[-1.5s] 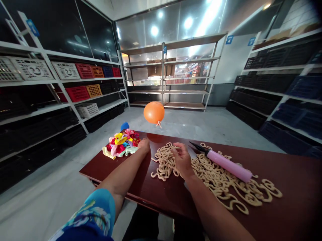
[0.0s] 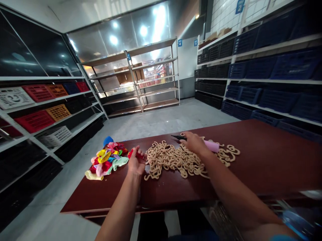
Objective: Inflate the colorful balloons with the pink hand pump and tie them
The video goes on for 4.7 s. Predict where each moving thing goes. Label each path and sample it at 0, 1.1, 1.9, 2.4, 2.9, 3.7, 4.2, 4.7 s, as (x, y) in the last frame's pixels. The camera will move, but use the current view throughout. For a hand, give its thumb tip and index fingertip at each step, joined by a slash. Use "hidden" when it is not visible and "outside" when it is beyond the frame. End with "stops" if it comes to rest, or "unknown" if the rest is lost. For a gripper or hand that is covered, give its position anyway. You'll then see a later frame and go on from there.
red balloon with gold print: (134, 154) (125, 157) (118, 147) (121, 144) (93, 127) (106, 123) (105, 121) (94, 117)
pink hand pump: (200, 143) (166, 158) (149, 150) (153, 148) (155, 143) stops
left hand: (136, 147)/(138, 147) (130, 152)/(127, 150) (123, 142)/(124, 145) (122, 135)/(130, 141) (107, 122)/(111, 130) (121, 118)/(124, 127) (123, 119)/(125, 127) (115, 115)/(116, 123)
right hand: (181, 141)/(181, 136) (176, 164)/(171, 153) (155, 155)/(153, 144) (157, 158)/(157, 142) (164, 150)/(163, 145) stops

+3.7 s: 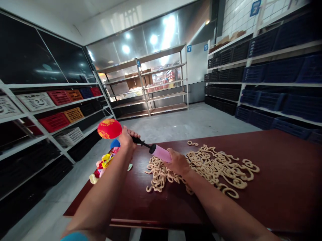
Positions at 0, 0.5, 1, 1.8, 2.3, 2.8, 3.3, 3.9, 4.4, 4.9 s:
red balloon with gold print: (110, 129) (110, 127) (99, 123) (110, 131) (104, 129) (92, 127) (110, 130) (87, 126) (115, 135) (97, 133)
left hand: (125, 124)/(128, 133) (127, 125)/(129, 133) (120, 121)/(120, 129) (129, 129)/(131, 137) (125, 126)/(126, 134) (118, 125)/(118, 133) (132, 129)/(133, 136) (114, 124)/(115, 131) (136, 134)/(137, 140) (121, 129)/(122, 136)

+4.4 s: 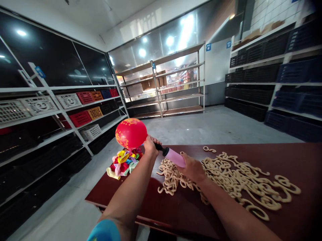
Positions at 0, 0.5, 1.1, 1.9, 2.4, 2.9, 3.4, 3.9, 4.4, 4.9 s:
red balloon with gold print: (131, 133) (116, 131) (111, 129) (117, 132) (124, 137) (106, 127) (130, 136) (104, 126) (129, 136) (110, 132)
left hand: (151, 135)/(152, 141) (137, 129)/(138, 135) (134, 128)/(134, 133) (140, 132)/(140, 138) (146, 136)/(147, 142) (131, 126)/(131, 131) (151, 136)/(152, 143) (131, 126)/(130, 131) (152, 137)/(151, 143) (134, 129)/(134, 134)

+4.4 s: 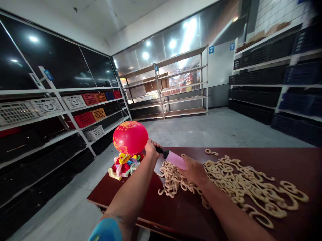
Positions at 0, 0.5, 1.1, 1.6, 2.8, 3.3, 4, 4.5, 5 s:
red balloon with gold print: (130, 137) (113, 133) (112, 131) (128, 141) (154, 145) (196, 165) (184, 155) (151, 153) (148, 143)
pink hand pump: (174, 159) (175, 158) (173, 157) (177, 161) (212, 185) stops
beige string piece: hidden hidden hidden hidden hidden hidden hidden (190, 170) (188, 162)
left hand: (153, 138)/(152, 144) (136, 130)/(136, 136) (137, 132)/(136, 136) (151, 140)/(152, 146) (177, 168)/(173, 180) (192, 211)/(180, 223) (180, 193)/(182, 203) (158, 174)/(159, 177) (154, 172)/(157, 174)
right hand: (182, 166)/(183, 158) (183, 166)/(183, 158) (182, 165)/(182, 158) (180, 167)/(183, 158) (186, 176)/(186, 176) (188, 211)/(173, 203) (179, 186)/(176, 190) (192, 175)/(193, 176) (190, 160)/(189, 161)

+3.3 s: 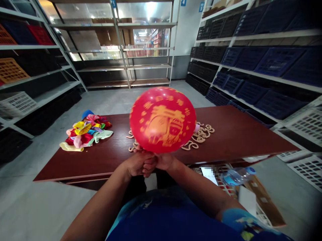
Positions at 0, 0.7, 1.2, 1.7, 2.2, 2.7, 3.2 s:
red balloon with gold print: (163, 120) (152, 113) (118, 116) (112, 104) (126, 117) (133, 110) (141, 92)
beige string piece: hidden hidden (156, 128) (155, 120) (144, 131) (150, 133) (168, 120)
left hand: (157, 152)/(148, 162) (148, 144)/(150, 150) (127, 134)/(129, 136) (123, 133)/(127, 134) (137, 131)/(139, 133) (152, 130)/(152, 132) (150, 127)/(153, 132)
right hand: (155, 152)/(143, 152) (148, 139)/(145, 143) (157, 131)/(158, 131) (157, 117)/(156, 119) (145, 129)/(143, 130) (149, 136)/(151, 133) (168, 122)/(168, 123)

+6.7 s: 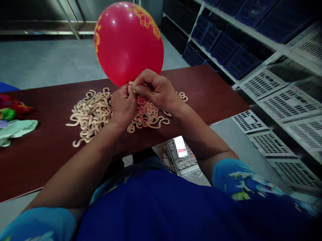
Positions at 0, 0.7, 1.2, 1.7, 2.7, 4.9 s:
red balloon with gold print: (129, 46) (121, 48) (111, 47) (97, 23) (56, 87) (66, 71)
beige string piece: (132, 86) (134, 88) (136, 84) (121, 94) (62, 146) hidden
right hand: (134, 88)/(136, 90) (131, 84)/(141, 89) (132, 77)/(139, 87) (120, 93)/(128, 97) (52, 144)/(56, 139) (115, 91)/(120, 87)

